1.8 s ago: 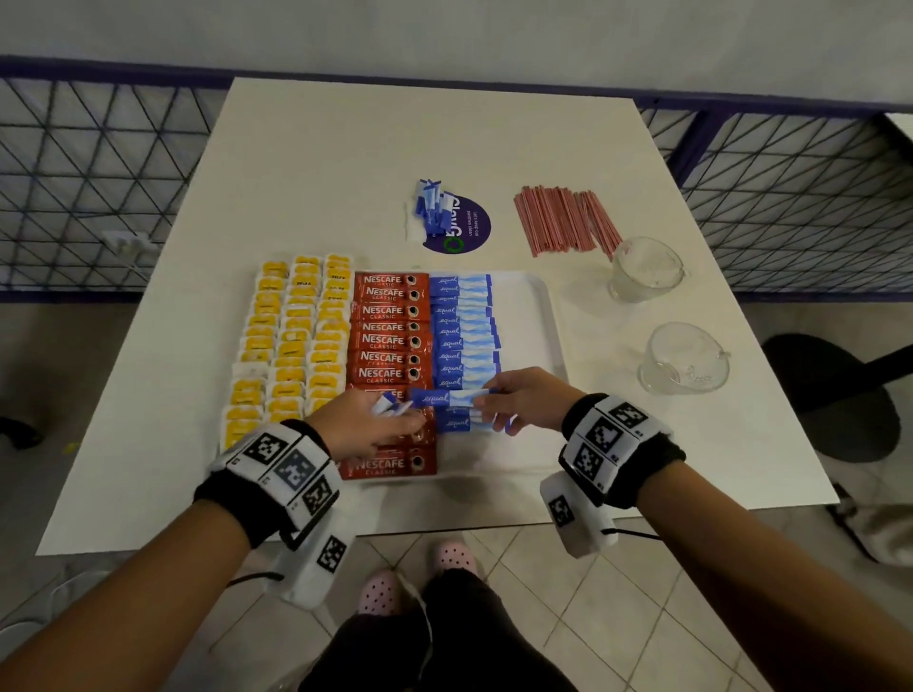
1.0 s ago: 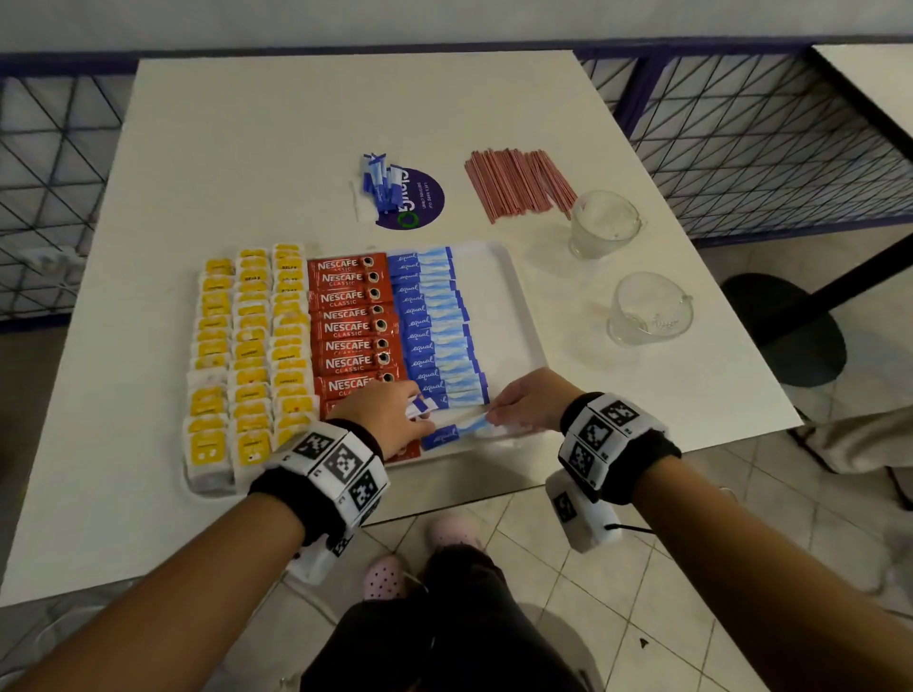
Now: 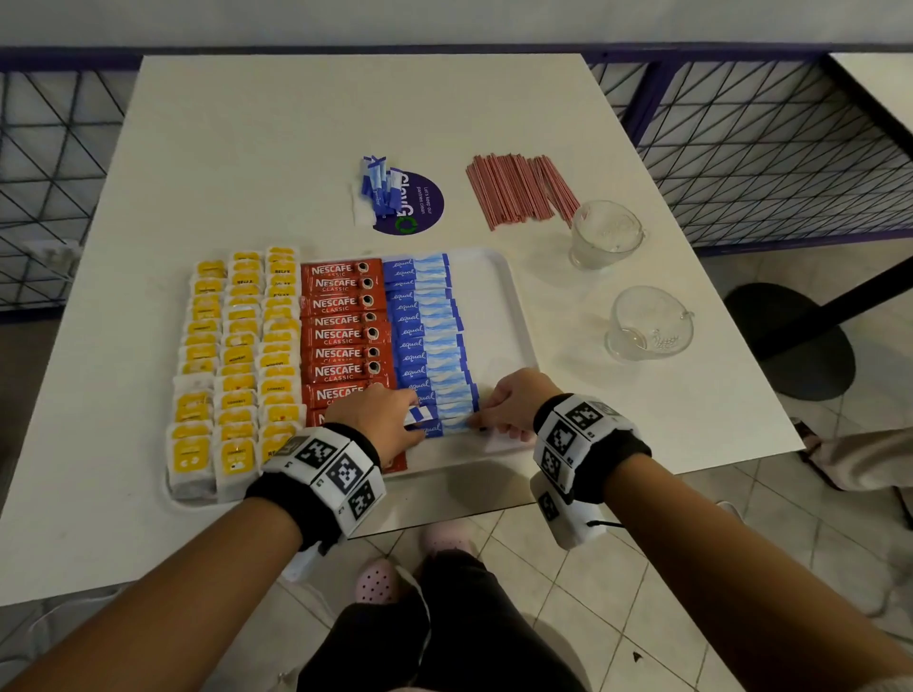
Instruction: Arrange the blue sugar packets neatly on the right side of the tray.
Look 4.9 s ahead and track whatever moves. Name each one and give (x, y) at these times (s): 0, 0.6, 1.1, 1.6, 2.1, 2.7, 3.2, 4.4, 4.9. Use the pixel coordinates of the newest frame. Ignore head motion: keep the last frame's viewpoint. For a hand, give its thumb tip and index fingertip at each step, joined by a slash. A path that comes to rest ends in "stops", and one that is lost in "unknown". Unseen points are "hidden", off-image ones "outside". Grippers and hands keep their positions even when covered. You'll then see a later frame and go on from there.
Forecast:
small bunch of blue sugar packets: (419, 415) (407, 399) (333, 362) (331, 368) (365, 387) (411, 411) (419, 429) (431, 406) (407, 404)
blue sugar packet: hidden hidden hidden hidden (394, 380) (457, 422) (455, 444) hidden hidden
blue sugar packet: hidden hidden hidden hidden hidden hidden hidden (442, 391) (447, 410)
left hand: (430, 423)/(417, 406) (431, 406)/(419, 403) (317, 288)/(330, 326) (335, 342)/(362, 345) (402, 373)/(395, 405) (435, 426)/(431, 423) (434, 441)/(424, 428) (442, 403)/(450, 430) (426, 402)/(424, 408)
right hand: (464, 419)/(489, 419) (453, 400)/(483, 399) (344, 402)/(357, 399) (330, 411)/(335, 403) (395, 373)/(403, 372) (477, 429)/(487, 416) (477, 442)/(485, 433) (445, 398)/(448, 401) (461, 408)/(475, 409)

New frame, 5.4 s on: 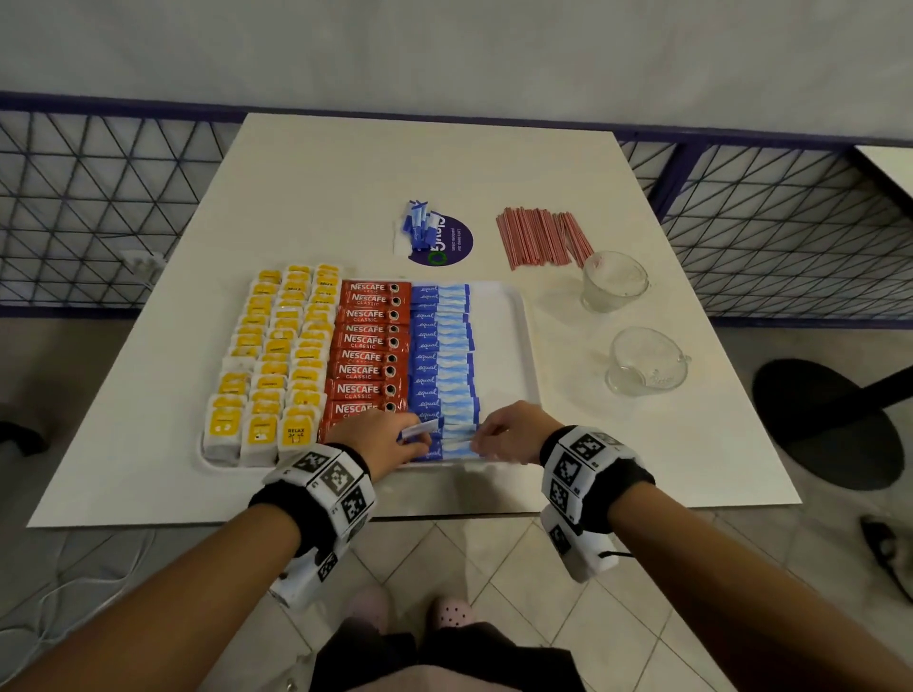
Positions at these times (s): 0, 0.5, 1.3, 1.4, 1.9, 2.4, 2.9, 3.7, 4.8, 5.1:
small bunch of blue sugar packets: (419, 429) (422, 429) (412, 348) (404, 334) (416, 300) (443, 268) (439, 283) (444, 283) hidden hidden
left hand: (432, 437)/(425, 441) (430, 435)/(422, 437) (423, 353)/(404, 371) (423, 336)/(397, 360) (407, 292)/(415, 296) (430, 266)/(436, 252) (416, 278)/(418, 277) (431, 279)/(430, 279) (391, 229)/(381, 247) (373, 218)/(368, 232)
right hand: (472, 440)/(474, 444) (465, 439)/(476, 442) (415, 352)/(420, 329) (407, 332)/(410, 325) (435, 300)/(439, 305) (464, 266)/(457, 264) (462, 284)/(461, 286) (460, 283)/(465, 279) (413, 226)/(441, 240) (399, 219)/(421, 215)

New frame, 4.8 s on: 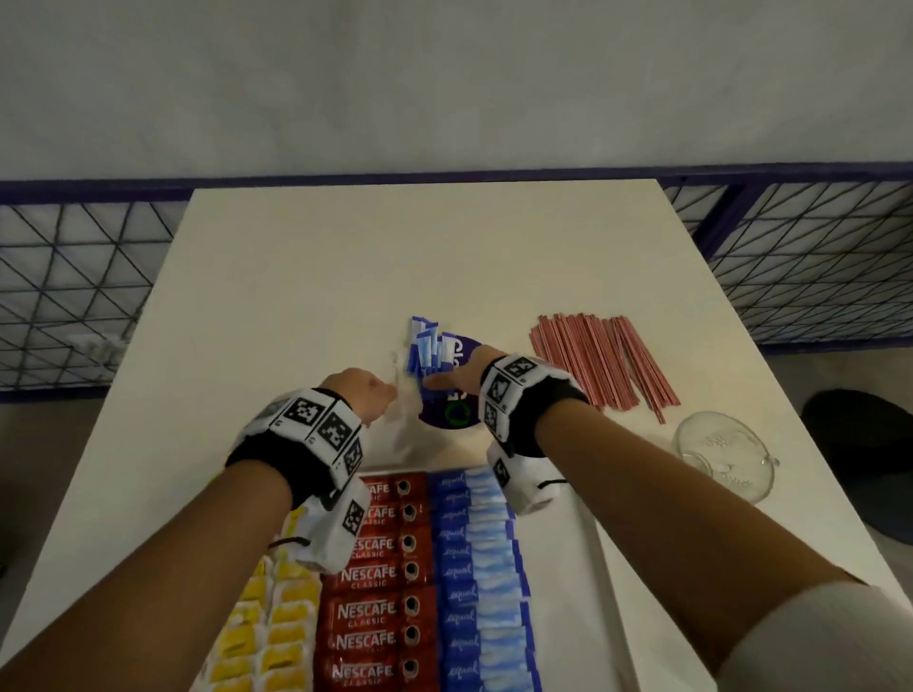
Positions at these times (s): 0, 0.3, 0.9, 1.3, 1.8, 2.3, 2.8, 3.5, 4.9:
bunch of blue sugar packets: (429, 348) (420, 336) (445, 338) (391, 400) (416, 471) (451, 479) (466, 485) (429, 500) (423, 461)
blue sugar packet: hidden hidden hidden hidden hidden hidden hidden (496, 491) (474, 476)
left hand: (393, 388)/(380, 404) (367, 376)/(360, 385) (353, 378)/(360, 401) (431, 393)/(436, 429) (410, 436)/(433, 450) (443, 426)/(464, 447) (476, 456)/(499, 464) (464, 481)/(479, 491) (441, 476)/(417, 469)
right hand: (423, 380)/(461, 383) (403, 360)/(430, 338) (429, 350)/(428, 373) (372, 432)/(367, 445) (444, 501)/(434, 492) (472, 516)/(483, 497) (472, 520)/(467, 502) (482, 522)/(499, 529) (514, 488)/(508, 481)

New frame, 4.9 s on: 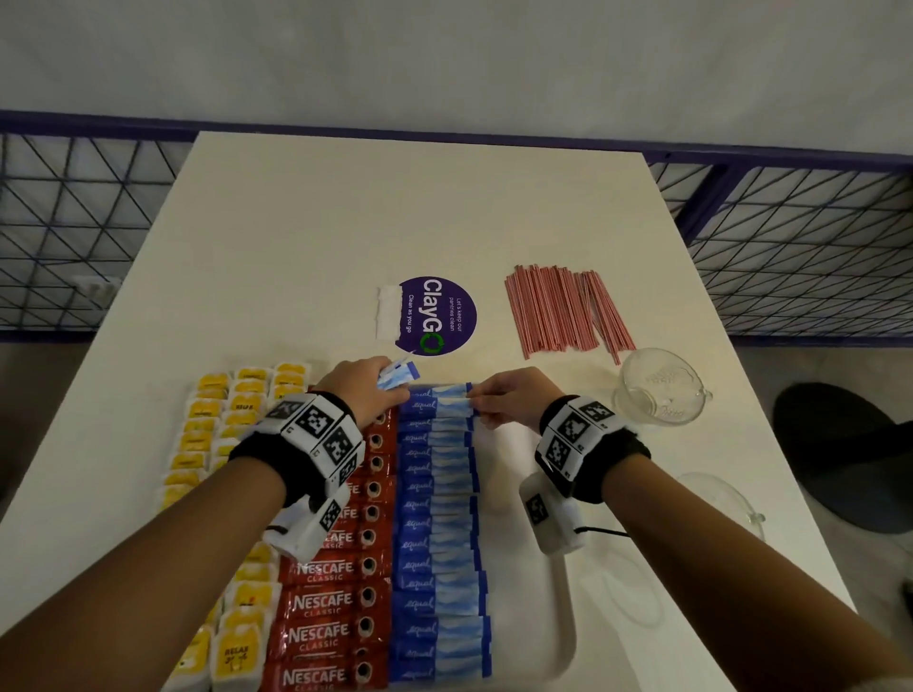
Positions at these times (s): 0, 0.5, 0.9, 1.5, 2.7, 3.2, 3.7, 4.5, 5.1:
bunch of blue sugar packets: (395, 377) (417, 389) (423, 390) (396, 350) (372, 388) (401, 399) (393, 387) (403, 399) (414, 407)
blue sugar packet: hidden hidden hidden hidden (421, 376) (426, 418) (441, 413) (440, 424) hidden
left hand: (409, 387)/(389, 383) (429, 398)/(424, 391) (432, 396)/(431, 387) (419, 328)/(424, 349) (421, 392)/(411, 399) (425, 439)/(417, 437) (415, 402)/(391, 414) (414, 419)/(392, 403) (445, 445)/(453, 417)
right hand: (474, 404)/(471, 401) (464, 408)/(474, 405) (462, 403)/(478, 401) (405, 391)/(417, 403) (413, 418)/(417, 431) (449, 405)/(439, 389) (471, 415)/(475, 416) (466, 425)/(472, 422) (434, 406)/(444, 404)

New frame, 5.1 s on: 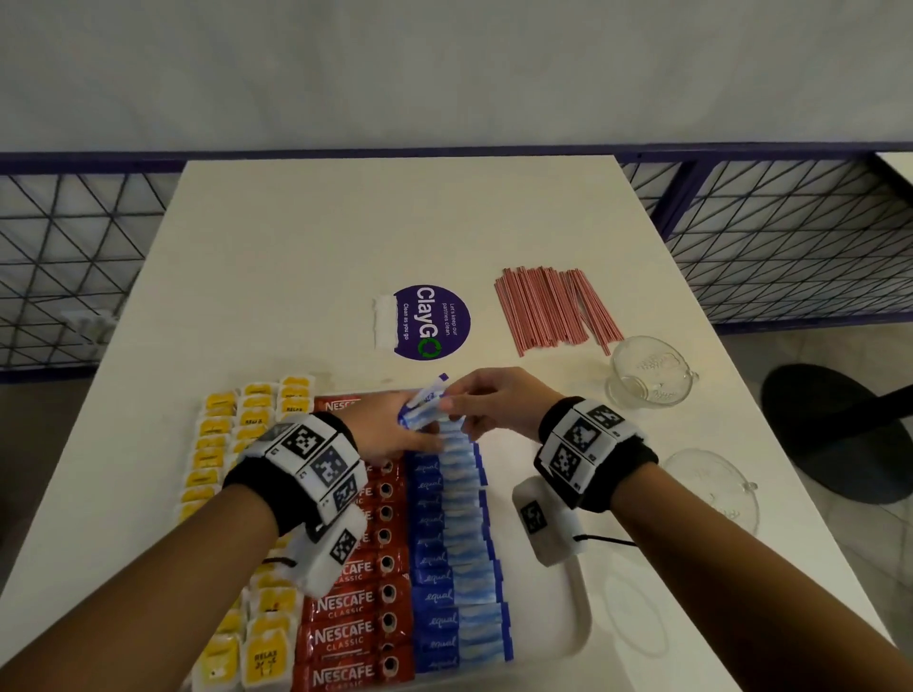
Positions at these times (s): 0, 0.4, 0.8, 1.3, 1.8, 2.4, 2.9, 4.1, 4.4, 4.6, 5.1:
bunch of blue sugar packets: (419, 407) (385, 412) (376, 411) (403, 413) (411, 416) (392, 393) (364, 422) (369, 431) (384, 428) (406, 433) (424, 437)
blue sugar packet: hidden (422, 417) (434, 436) (448, 437) (446, 439) hidden hidden hidden hidden hidden hidden
left hand: (452, 440)/(457, 413) (423, 420)/(408, 438) (407, 428)/(393, 440) (419, 428)/(412, 398) (420, 431)/(413, 409) (412, 391)/(427, 396) (407, 406)/(402, 432) (407, 437)/(395, 453) (410, 445)/(399, 441) (418, 461)/(404, 439) (426, 456)/(413, 431)
right hand: (438, 405)/(448, 402) (431, 418)/(437, 409) (458, 435)/(459, 441) (476, 434)/(479, 434) (466, 435)/(478, 433) (462, 397)/(477, 404) (391, 387)/(407, 387) (462, 469)/(461, 463) (470, 464)/(479, 456) (473, 459)/(483, 455) (474, 451)/(489, 446)

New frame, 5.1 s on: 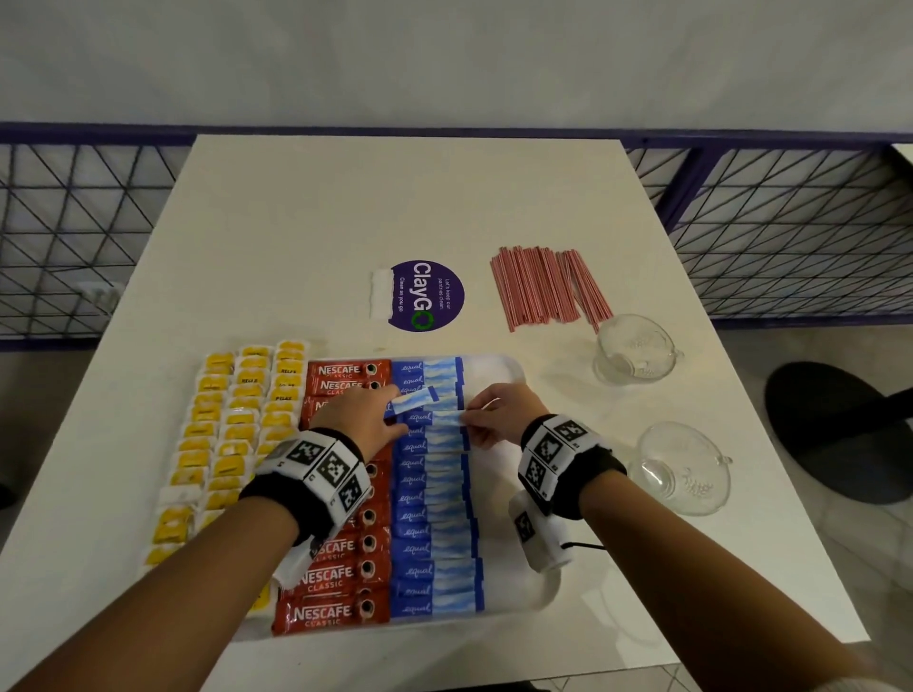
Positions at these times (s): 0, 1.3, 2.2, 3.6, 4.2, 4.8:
bunch of blue sugar packets: (411, 402) (354, 414) (383, 421) (399, 376) (431, 428) (435, 450)
blue sugar packet: hidden (407, 394) (432, 437) hidden hidden hidden
left hand: (412, 420)/(401, 397) (412, 396)/(409, 400) (406, 434)/(402, 420) (408, 346)/(420, 356) (424, 441)/(424, 424) (402, 439)/(409, 433)
right hand: (459, 418)/(473, 412) (430, 399)/(434, 394) (463, 435)/(468, 431) (405, 407)/(416, 414) (446, 414)/(453, 418) (462, 452)/(473, 447)

